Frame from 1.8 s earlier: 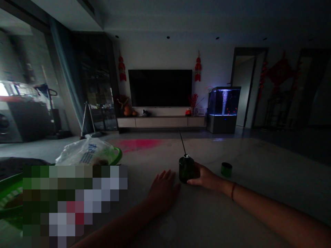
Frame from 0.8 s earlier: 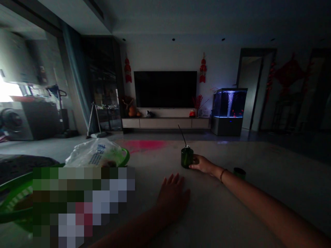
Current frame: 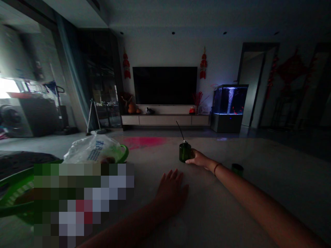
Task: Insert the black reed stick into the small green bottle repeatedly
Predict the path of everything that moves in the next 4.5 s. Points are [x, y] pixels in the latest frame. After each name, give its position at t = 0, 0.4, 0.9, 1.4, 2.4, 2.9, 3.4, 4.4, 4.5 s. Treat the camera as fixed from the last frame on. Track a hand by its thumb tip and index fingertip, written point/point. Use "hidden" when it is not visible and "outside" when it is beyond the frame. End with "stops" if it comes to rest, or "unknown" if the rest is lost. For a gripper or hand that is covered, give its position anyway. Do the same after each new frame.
black reed stick: [182, 134] [183, 134] [184, 134] [187, 135] [191, 135] hidden hidden [191, 132] [191, 133]

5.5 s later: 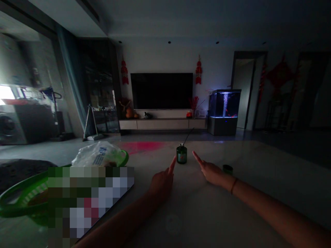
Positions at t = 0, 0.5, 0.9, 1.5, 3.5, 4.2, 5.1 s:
black reed stick: [187, 138] [187, 138] [187, 137] [186, 131] [209, 179] stops
short white stick: [182, 145] [182, 145] [183, 143] [181, 143] [206, 183] stops
green bottle cap: [228, 170] [228, 170] [228, 170] hidden hidden [182, 142] [182, 146]
left hand: [172, 175]/[174, 159] [171, 174]/[170, 161] [173, 174]/[173, 175] stops
right hand: [203, 170]/[194, 153] [194, 160]/[191, 154] [181, 143]/[181, 143] [182, 139]/[182, 141] unknown

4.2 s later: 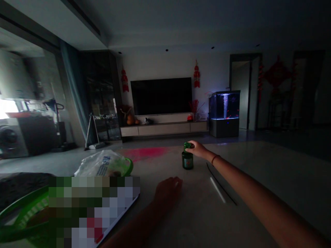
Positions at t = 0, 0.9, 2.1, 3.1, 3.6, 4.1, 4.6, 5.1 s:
small green glass bottle: [187, 161] [189, 163] [192, 171] [193, 172] [194, 172] [195, 172] [197, 174] [197, 174]
black reed stick: [220, 185] [220, 185] [220, 185] [220, 185] [218, 182] [209, 170] [213, 174] [213, 174]
short white stick: [218, 190] [218, 190] [218, 190] [218, 190] [220, 189] [207, 171] [212, 177] [212, 177]
green bottle cap: [188, 147] [189, 150] [193, 156] [192, 157] [194, 157] stops
left hand: [180, 181]/[181, 183] [180, 182]/[182, 184] [196, 182]/[189, 170] [196, 182]/[190, 171] [197, 185]/[189, 171] [198, 184]/[189, 173] [188, 179]/[185, 189] [176, 157]/[175, 188]
right hand: [186, 150]/[186, 145] [184, 159]/[187, 153] [204, 149]/[197, 152] [199, 154]/[197, 152] [217, 189]/[220, 189] [206, 172]/[209, 174] [219, 175]/[216, 179] [218, 155]/[234, 183]

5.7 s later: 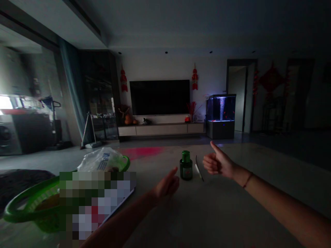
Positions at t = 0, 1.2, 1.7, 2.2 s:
small green glass bottle: [186, 169] [185, 170] [185, 170] [190, 162]
green bottle cap: [186, 156] [185, 155] [185, 156] [191, 148]
left hand: [176, 167]/[174, 187] [180, 186]/[170, 198] stops
right hand: [210, 144]/[217, 163] [179, 157]/[181, 157] [180, 160]/[181, 160] [185, 151]/[187, 152]

